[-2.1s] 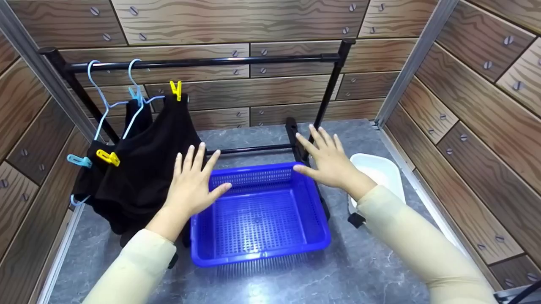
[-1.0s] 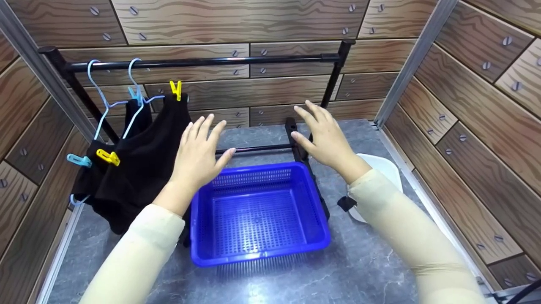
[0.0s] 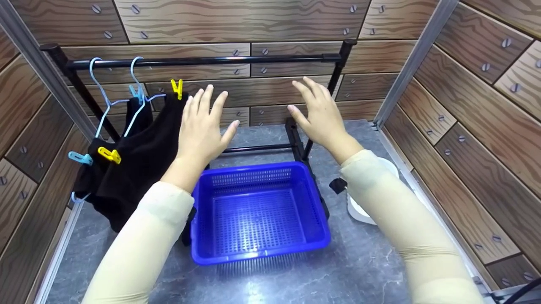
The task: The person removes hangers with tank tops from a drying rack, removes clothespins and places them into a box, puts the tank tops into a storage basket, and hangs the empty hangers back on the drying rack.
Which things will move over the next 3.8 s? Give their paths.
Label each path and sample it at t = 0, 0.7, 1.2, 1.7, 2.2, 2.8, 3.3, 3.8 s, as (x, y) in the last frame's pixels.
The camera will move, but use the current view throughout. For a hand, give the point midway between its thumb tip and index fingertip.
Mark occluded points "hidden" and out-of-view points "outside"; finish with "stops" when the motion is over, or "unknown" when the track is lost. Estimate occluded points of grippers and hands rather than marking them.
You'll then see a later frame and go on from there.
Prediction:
left hand: (241, 113) (237, 92) (234, 86) (231, 82) (229, 85) (223, 94) (213, 109) (195, 124)
right hand: (298, 100) (297, 84) (299, 80) (298, 74) (296, 76) stops

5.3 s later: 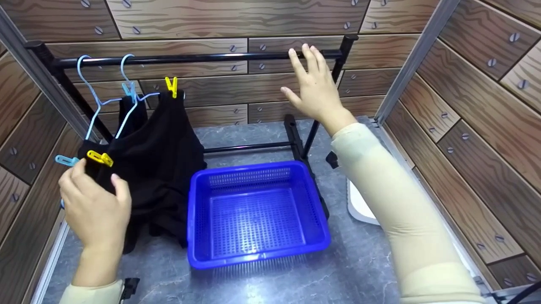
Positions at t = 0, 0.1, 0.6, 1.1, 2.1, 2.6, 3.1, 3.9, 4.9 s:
light blue hanger: (137, 101) (137, 101) (138, 101) (138, 100) (148, 91) (163, 84) (177, 76) (229, 111) (252, 151)
black tank top: (156, 169) (156, 169) (157, 169) (158, 168) (164, 161) (168, 157) (174, 146) (200, 161) (224, 183)
yellow clothespin: (172, 86) (172, 86) (172, 86) (174, 87) (192, 79) (213, 73) (231, 61) (274, 95) (289, 141)
yellow clothespin: (100, 158) (100, 158) (100, 158) (100, 158) (100, 147) (106, 141) (115, 134) (165, 158) (204, 186)
left hand: (112, 171) (112, 173) (122, 174) (120, 173) (120, 164) (124, 158) (133, 149) (179, 173) (215, 201)

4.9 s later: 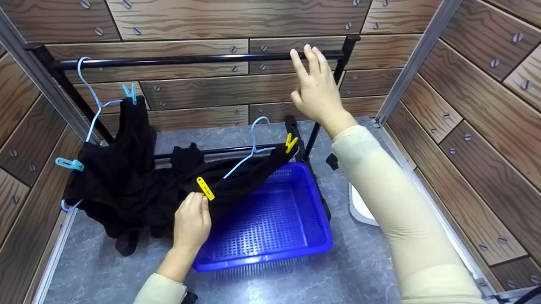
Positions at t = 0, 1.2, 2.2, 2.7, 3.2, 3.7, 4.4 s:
light blue hanger: (254, 152) (256, 157) (270, 146) (276, 167) (254, 161) (241, 160) (240, 159)
black tank top: (227, 186) (230, 191) (235, 175) (240, 188) (240, 193) (233, 193) (233, 193)
yellow clothespin: (291, 143) (292, 142) (303, 118) (314, 156) (296, 150) (284, 147) (281, 146)
yellow clothespin: (205, 188) (214, 194) (215, 187) (225, 198) (220, 197) (210, 197) (210, 196)
blue plastic basket: (259, 217) (259, 217) (270, 220) (270, 221) (270, 221) (265, 219) (265, 220)
left hand: (216, 203) (222, 208) (224, 204) (232, 212) (231, 210) (221, 210) (222, 209)

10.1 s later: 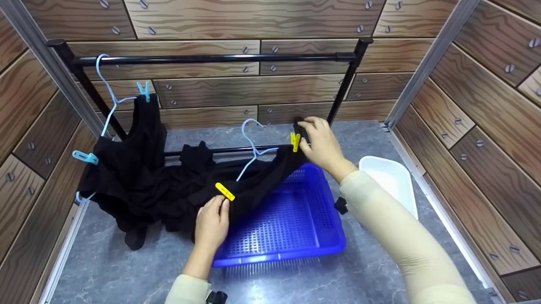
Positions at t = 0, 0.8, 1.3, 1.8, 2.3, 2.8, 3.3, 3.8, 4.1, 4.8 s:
yellow clothespin: (295, 142) (298, 141) (294, 143) (300, 149) (302, 157) (303, 156) (305, 155) (308, 155) (309, 155) (334, 149)
yellow clothespin: (225, 192) (225, 191) (221, 190) (222, 190) (223, 191) (222, 191) (223, 186) (222, 182) stops
left hand: (237, 202) (236, 202) (234, 200) (233, 201) (233, 201) (233, 201) (234, 198) (233, 194) stops
right hand: (308, 136) (305, 143) (301, 144) (304, 149) (308, 157) (310, 157) (312, 155) (316, 154) (317, 153) (342, 146)

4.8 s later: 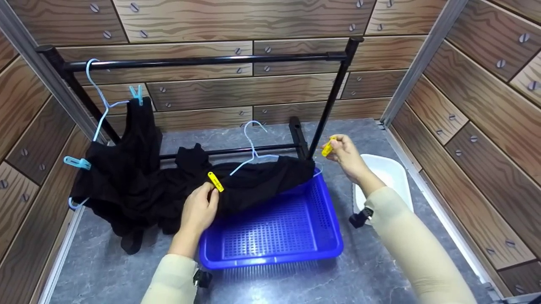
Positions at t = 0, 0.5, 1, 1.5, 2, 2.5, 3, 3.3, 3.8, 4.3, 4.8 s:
yellow clothespin: (328, 148) (352, 156) (371, 173) (373, 194) (374, 203) (369, 206) (364, 206) (364, 206) (364, 206) hidden hidden
right hand: (337, 145) (357, 153) (376, 170) (376, 189) (375, 199) (372, 203) (367, 193) (362, 188) (348, 183) (332, 176) (311, 168)

